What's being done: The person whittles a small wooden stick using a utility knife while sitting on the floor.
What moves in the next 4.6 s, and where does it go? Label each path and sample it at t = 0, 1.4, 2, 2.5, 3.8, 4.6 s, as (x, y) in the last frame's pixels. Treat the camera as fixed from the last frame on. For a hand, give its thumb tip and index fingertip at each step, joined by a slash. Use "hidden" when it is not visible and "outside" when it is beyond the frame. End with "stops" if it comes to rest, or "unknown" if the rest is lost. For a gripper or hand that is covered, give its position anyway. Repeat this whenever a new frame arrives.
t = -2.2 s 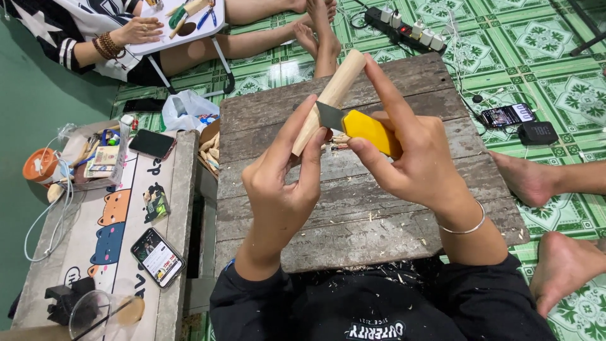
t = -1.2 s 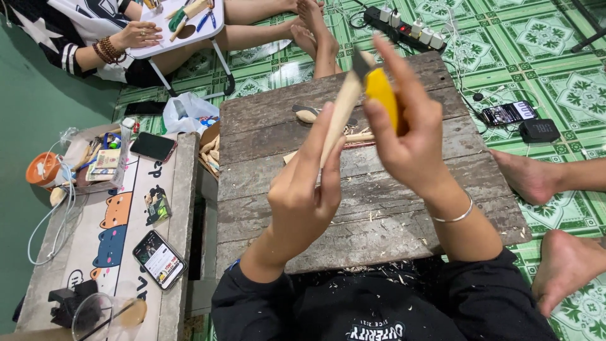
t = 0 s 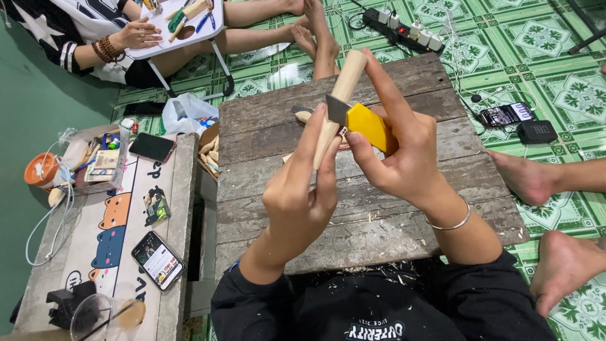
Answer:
light wooden stick: (335, 106) (334, 105) (324, 100) (335, 111) (326, 104) (336, 107)
yellow utility knife: (368, 126) (368, 121) (356, 117) (372, 109) (361, 121) (364, 123)
left hand: (332, 149)/(317, 114) (325, 144)/(313, 108) (320, 137)/(305, 100) (327, 143)/(320, 106) (319, 142)/(307, 101) (326, 143)/(319, 109)
right hand: (352, 135)/(372, 56) (351, 130)/(370, 48) (340, 121)/(361, 53) (355, 118)/(371, 46) (343, 127)/(364, 56) (347, 131)/(381, 48)

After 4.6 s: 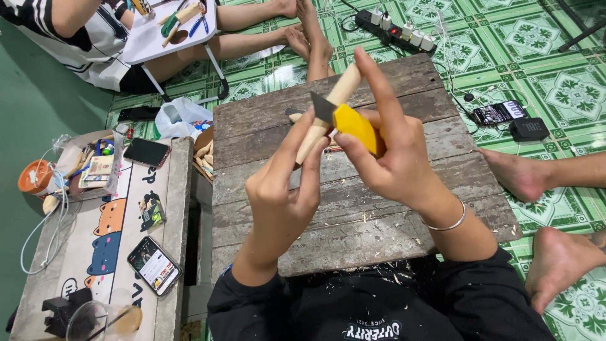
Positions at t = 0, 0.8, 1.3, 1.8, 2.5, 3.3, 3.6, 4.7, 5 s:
yellow utility knife: (355, 127) (350, 128) (356, 118) (348, 131) (350, 125) (350, 121) (351, 120) (368, 132) (360, 127)
left hand: (319, 147)/(311, 114) (314, 144)/(302, 108) (317, 147)/(306, 111) (313, 143)/(301, 112) (313, 146)/(301, 111) (313, 146)/(300, 114) (314, 146)/(299, 113) (355, 144)/(344, 77) (352, 138)/(340, 76)
right hand: (340, 135)/(369, 54) (335, 136)/(360, 63) (342, 128)/(363, 54) (330, 138)/(360, 57) (332, 134)/(352, 61) (336, 131)/(349, 60) (336, 129)/(348, 63) (368, 140)/(378, 75) (354, 134)/(357, 104)

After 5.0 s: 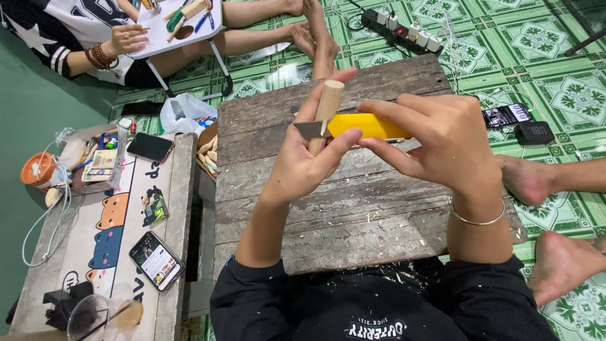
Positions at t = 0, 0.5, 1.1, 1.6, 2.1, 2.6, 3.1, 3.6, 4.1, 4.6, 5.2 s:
light wooden stick: (325, 117) (321, 111) (312, 109) (315, 103) (312, 101) (320, 110) (319, 105) (300, 105) (317, 107) (303, 103) (301, 98)
yellow utility knife: (365, 126) (359, 122) (351, 110) (361, 116) (359, 115) (368, 116) (364, 119) (345, 118) (369, 112) (351, 109) (345, 103)
left hand: (356, 137)/(346, 73) (354, 127)/(346, 82) (343, 118)/(333, 82) (351, 127)/(330, 66) (355, 119)/(327, 61) (357, 126)/(329, 66) (353, 124)/(343, 99) (336, 115)/(323, 103) (345, 123)/(341, 107) (328, 112)/(325, 98) (321, 98)/(325, 92)
right hand: (359, 133)/(362, 102) (353, 125)/(364, 95) (347, 117)/(360, 86) (353, 123)/(362, 95) (355, 120)/(359, 91) (361, 120)/(370, 93) (358, 123)/(364, 95) (336, 127)/(344, 92) (361, 120)/(368, 85) (340, 115)/(353, 84) (335, 108)/(346, 77)

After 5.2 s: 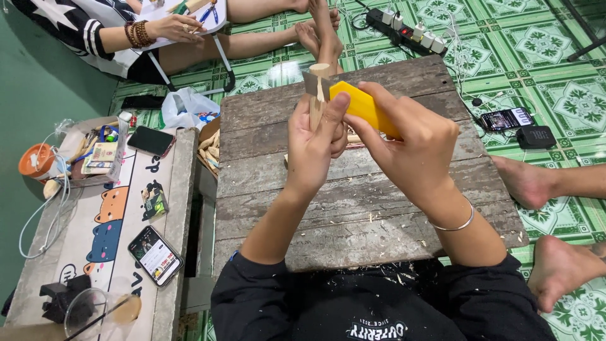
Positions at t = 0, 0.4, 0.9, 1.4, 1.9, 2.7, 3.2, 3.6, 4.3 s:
yellow utility knife: (362, 106) (367, 101) (375, 108) (373, 109) (367, 107) (374, 107) (368, 107) (367, 108) (372, 111)
left hand: (340, 100)/(342, 95) (344, 99)/(342, 95) (357, 112)/(349, 107) (355, 110)/(342, 95) (350, 102)/(340, 101) (351, 117)/(347, 103) (351, 109)/(344, 97) (351, 111)/(347, 87) (353, 115)/(351, 106)
right hand: (351, 111)/(364, 80) (354, 107)/(368, 79) (364, 117)/(377, 85) (363, 118)/(379, 91) (353, 117)/(374, 91) (364, 115)/(381, 88) (358, 118)/(376, 93) (359, 119)/(373, 89) (364, 121)/(379, 93)

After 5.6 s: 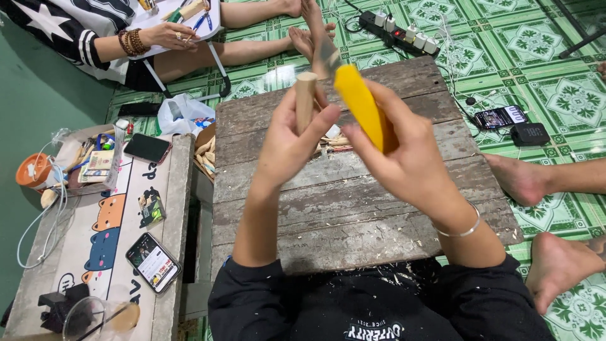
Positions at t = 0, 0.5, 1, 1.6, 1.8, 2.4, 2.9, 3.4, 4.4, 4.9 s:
light wooden stick: (305, 103) (281, 114) (306, 115) (311, 107) (312, 104) (304, 96) (297, 99) (313, 107) (303, 95) (299, 97)
yellow utility knife: (359, 104) (300, 317) (364, 136) (361, 114) (359, 110) (349, 103) (345, 93) (361, 117) (354, 97) (348, 94)
left hand: (333, 113)/(329, 106) (288, 117)/(305, 74) (325, 159)/(332, 113) (343, 131)/(334, 102) (344, 125)/(337, 91) (336, 113)/(328, 84) (331, 99)/(321, 101) (346, 134)/(339, 106) (340, 105)/(330, 95) (331, 96)/(323, 104)
right hand: (347, 130)/(352, 79) outside/(311, 210) (364, 151)/(362, 109) (358, 124)/(356, 93) (356, 121)/(356, 91) (344, 107)/(349, 80) (337, 101)/(346, 67) (356, 126)/(358, 98) (347, 105)/(353, 77) (339, 107)/(347, 71)

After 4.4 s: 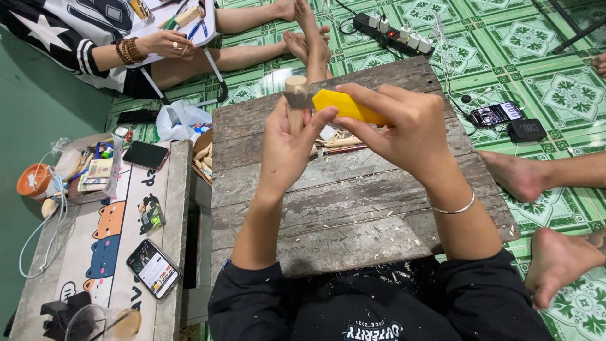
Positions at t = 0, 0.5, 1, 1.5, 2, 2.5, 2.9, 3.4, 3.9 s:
yellow utility knife: (346, 106) (339, 103) (353, 117) (353, 117) (353, 116) (340, 98) (335, 97) (345, 101) (334, 101)
left hand: (332, 114)/(322, 104) (323, 106)/(315, 114) (328, 131)/(309, 94) (335, 130)/(327, 87) (334, 127)/(328, 98) (329, 94)/(309, 112) (317, 86)/(303, 112) (334, 102)/(317, 102) (326, 96)/(310, 105)
right hand: (339, 114)/(343, 87) (331, 116)/(338, 82) (346, 127)/(348, 98) (346, 125)/(348, 99) (344, 123)/(351, 93) (337, 107)/(336, 84) (331, 106)/(334, 81) (340, 111)/(340, 87) (331, 112)/(332, 87)

